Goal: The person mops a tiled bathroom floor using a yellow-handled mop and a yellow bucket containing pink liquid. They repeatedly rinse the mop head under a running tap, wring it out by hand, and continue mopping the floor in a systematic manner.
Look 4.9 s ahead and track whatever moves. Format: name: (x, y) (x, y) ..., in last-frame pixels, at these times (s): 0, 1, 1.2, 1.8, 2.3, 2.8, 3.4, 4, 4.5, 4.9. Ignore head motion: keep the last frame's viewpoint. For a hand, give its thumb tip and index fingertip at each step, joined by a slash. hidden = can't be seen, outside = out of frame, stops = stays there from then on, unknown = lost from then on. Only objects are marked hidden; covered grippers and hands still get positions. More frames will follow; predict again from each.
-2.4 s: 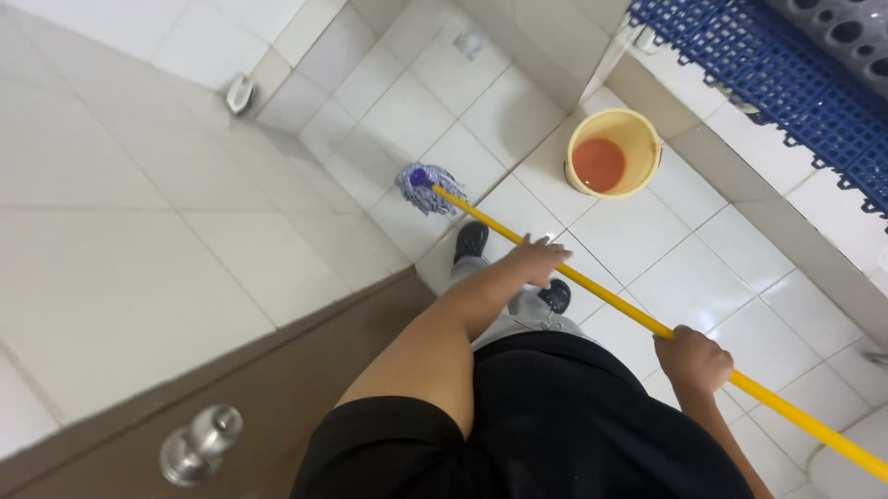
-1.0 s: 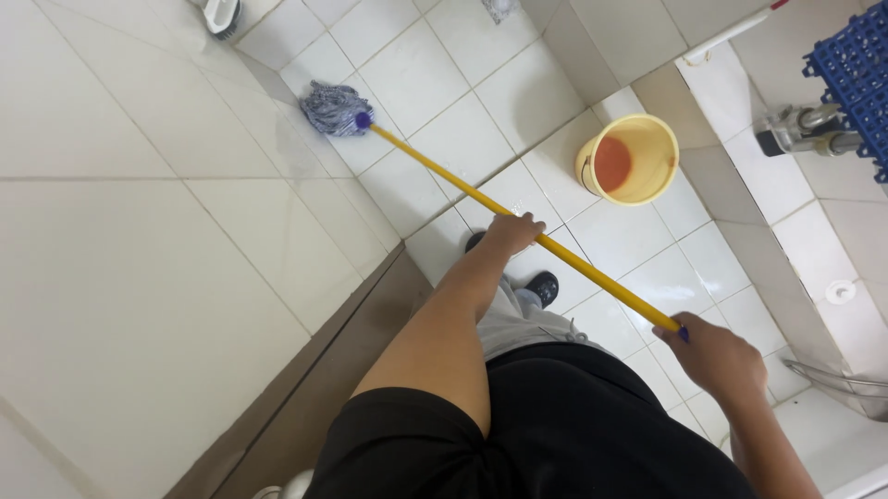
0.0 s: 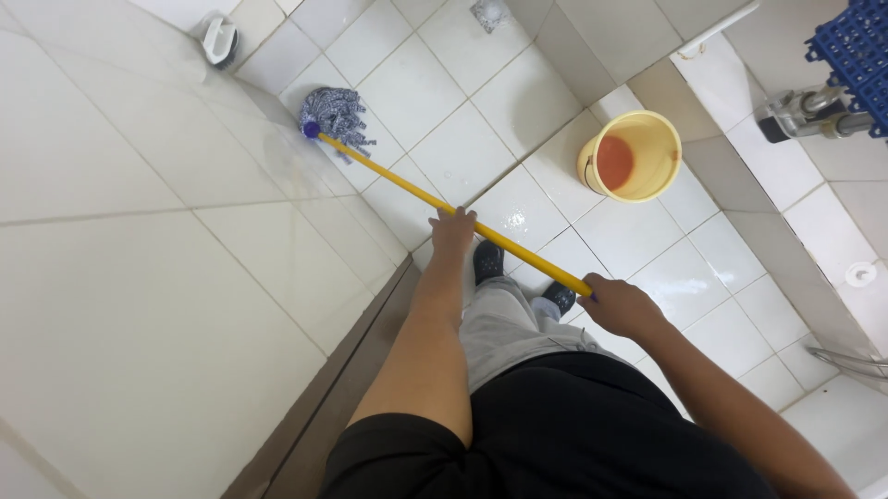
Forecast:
yellow-handled string mop: (427, 198) (538, 316) (577, 338) (524, 330) (475, 315) (614, 332) (653, 298) (652, 348) (562, 369) (514, 320)
left hand: (474, 230)/(474, 215) (573, 331)/(579, 322) (615, 358)/(618, 353) (573, 364)/(578, 343) (513, 327)/(516, 313) (656, 370)/(666, 361) (668, 339)/(675, 330) (702, 417)/(698, 402) (609, 394)/(606, 378) (551, 330)/(549, 322)
right hand: (584, 299)/(595, 294) (750, 439)/(747, 422) (811, 498)/(807, 479) (735, 470)/(736, 456) (654, 423)/(657, 413) outside (779, 497)/(785, 484) outside (777, 498)/(776, 487) (692, 427)/(696, 417)

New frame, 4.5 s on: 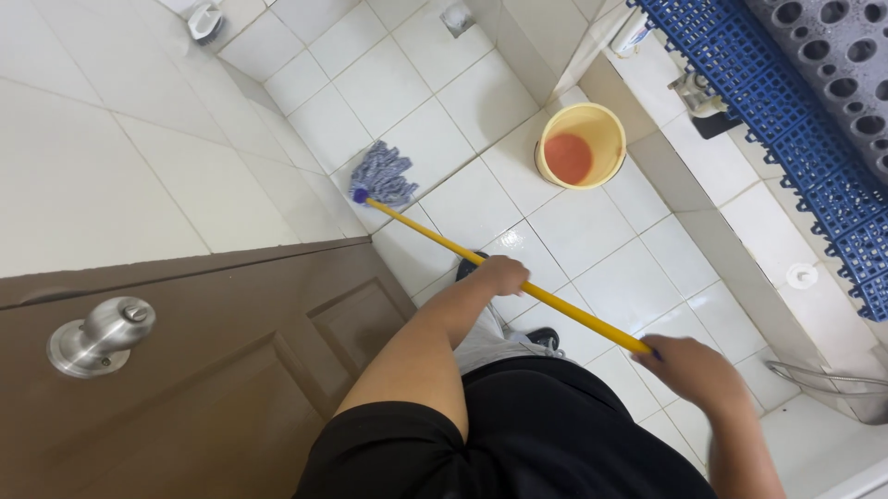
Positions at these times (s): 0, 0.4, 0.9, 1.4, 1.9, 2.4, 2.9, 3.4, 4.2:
yellow-handled string mop: (465, 252) (422, 198) (525, 165) (472, 183) (402, 176) (376, 159) (388, 125) (483, 71) (459, 103)
left hand: (518, 296)/(519, 284) (470, 232)/(471, 226) (560, 213)/(564, 213) (517, 227)/(514, 218) (449, 205)/(452, 201) (427, 191)/(434, 184) (436, 170)/(444, 160) (505, 133)/(512, 128) (484, 159)/(491, 155)
right hand: (633, 357)/(641, 356) (560, 285)/(572, 286) (651, 315)/(666, 309) (612, 300)/(622, 293) (538, 266)/(549, 253) (508, 238)/(518, 229) (519, 220)/(526, 210) (552, 226)/(569, 221) (538, 258)/(557, 239)

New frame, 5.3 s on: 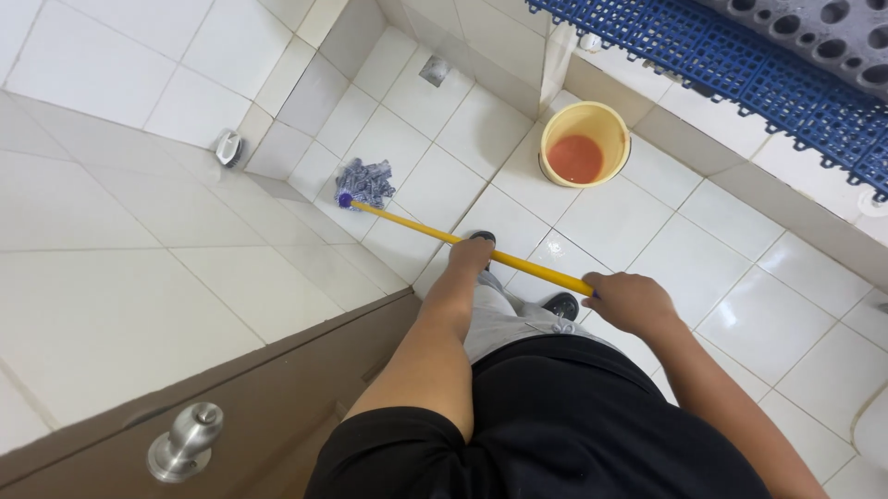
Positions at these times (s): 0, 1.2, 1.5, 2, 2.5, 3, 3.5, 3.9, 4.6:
yellow-handled string mop: (441, 236) (458, 182) (498, 214) (565, 315) (585, 297) (547, 228) (572, 261) (558, 243) (566, 262)
left hand: (485, 254)/(488, 251) (485, 222)/(491, 212) (530, 261)/(541, 248) (600, 376)/(610, 368) (606, 352)/(620, 349) (564, 267)/(572, 251) (603, 315)/(615, 300) (589, 301)/(600, 285) (598, 321)/(607, 302)
right hand: (586, 304)/(590, 285) (538, 312)/(554, 314) (595, 371)/(613, 365) outside outside/(707, 489) (653, 383)/(666, 360) (695, 459)/(716, 435) (676, 428)/(694, 409) (728, 492)/(741, 476)

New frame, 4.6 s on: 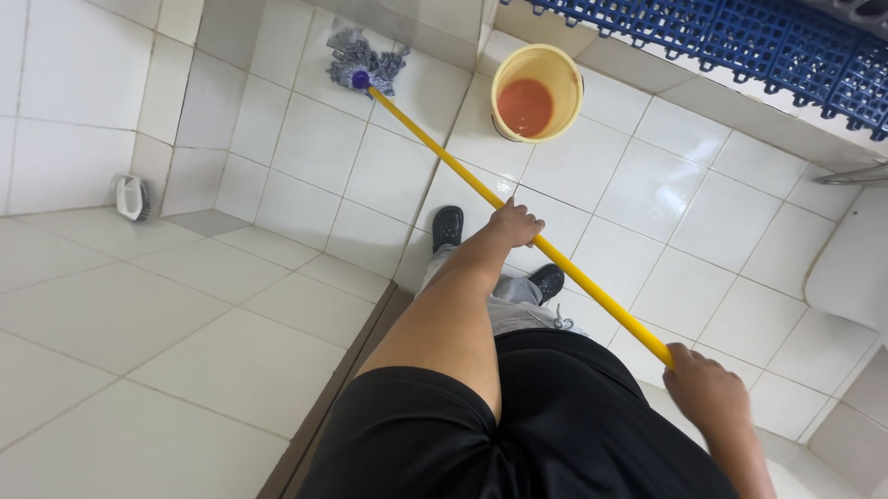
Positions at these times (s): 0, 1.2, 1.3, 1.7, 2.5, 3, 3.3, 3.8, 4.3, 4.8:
yellow-handled string mop: (486, 193) (458, 221) (453, 223) (477, 227) (455, 213) (418, 175) (398, 152) (334, 97) (293, 53) (274, 62)
left hand: (532, 244)/(538, 224) (453, 208)/(433, 191) (451, 210)/(425, 200) (463, 194)/(438, 202) (427, 166)/(413, 155) (297, 80)/(317, 95) (291, 75)/(305, 86) (283, 45)/(294, 58) outside/(225, 2) outside
right hand: (665, 368)/(677, 351) (638, 377)/(641, 369) (632, 371)/(635, 364) (574, 312)/(584, 294) (500, 278)/(521, 282) (519, 268)/(538, 265) (513, 235)/(523, 220) (345, 128)/(348, 95) (304, 85)/(315, 86) outside

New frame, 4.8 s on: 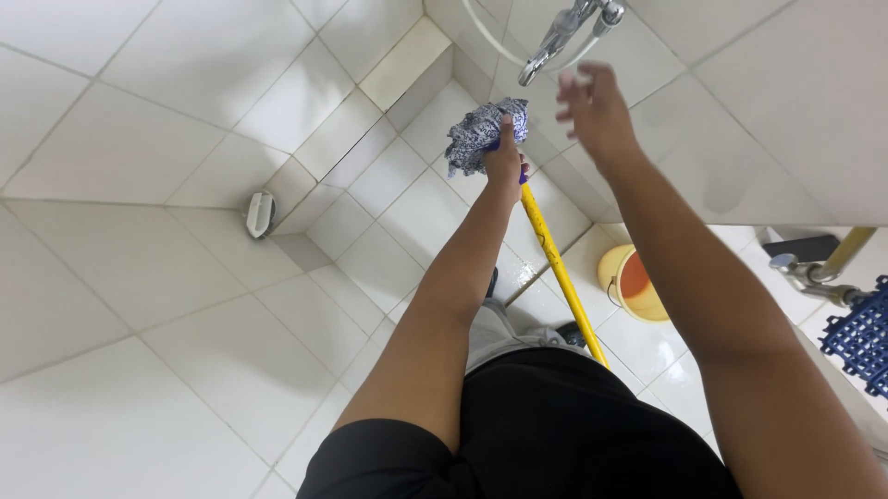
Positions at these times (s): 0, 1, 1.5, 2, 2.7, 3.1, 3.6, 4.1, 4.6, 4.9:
chrome tap lever: (552, 42) (552, 42) (552, 42) (552, 42) (552, 42) (552, 42) (562, 65) hidden hidden hidden
left hand: (509, 117)/(516, 147) (525, 115)/(534, 135) (517, 138)/(529, 157) (520, 159)/(532, 172) (433, 130)/(450, 144) (504, 104)/(508, 106) (510, 118)/(507, 115) (502, 112)/(496, 113) (510, 115)/(489, 95) (515, 117)/(513, 110)
right hand: (561, 86)/(580, 75) (536, 96)/(545, 111) (507, 119)/(523, 104) (510, 132)/(528, 111) (519, 147)/(524, 116) (523, 134)/(517, 114) (554, 71)/(542, 88) (516, 104)/(537, 99) (523, 106)/(520, 123) (529, 108)/(526, 123)

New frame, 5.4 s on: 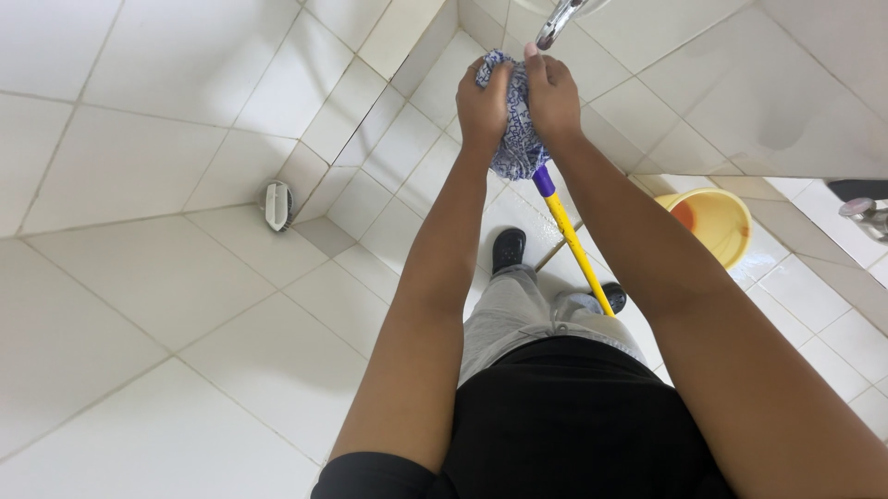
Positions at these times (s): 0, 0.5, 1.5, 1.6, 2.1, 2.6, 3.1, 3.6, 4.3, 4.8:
yellow-handled string mop: (556, 208) (561, 195) (551, 203) (551, 203) (555, 217) (550, 213) (554, 213) (545, 214) (632, 267) (678, 311)
left hand: (509, 66)/(498, 61) (470, 61)/(482, 61) (480, 94)/(488, 92) (482, 96)/(490, 92) (513, 104)/(482, 100) (495, 94)/(477, 103) (484, 92)/(471, 100) (441, 105)/(459, 111) (493, 153)/(498, 154) (599, 245)/(564, 225)
right hand: (536, 52)/(531, 75) (498, 87)/(540, 41) (507, 105)/(538, 53) (516, 106)/(542, 62) (513, 84)/(536, 86) (513, 75)/(529, 95) (519, 69)/(527, 85) (526, 213)/(524, 194) (588, 202)/(591, 209) (619, 247)/(624, 248)

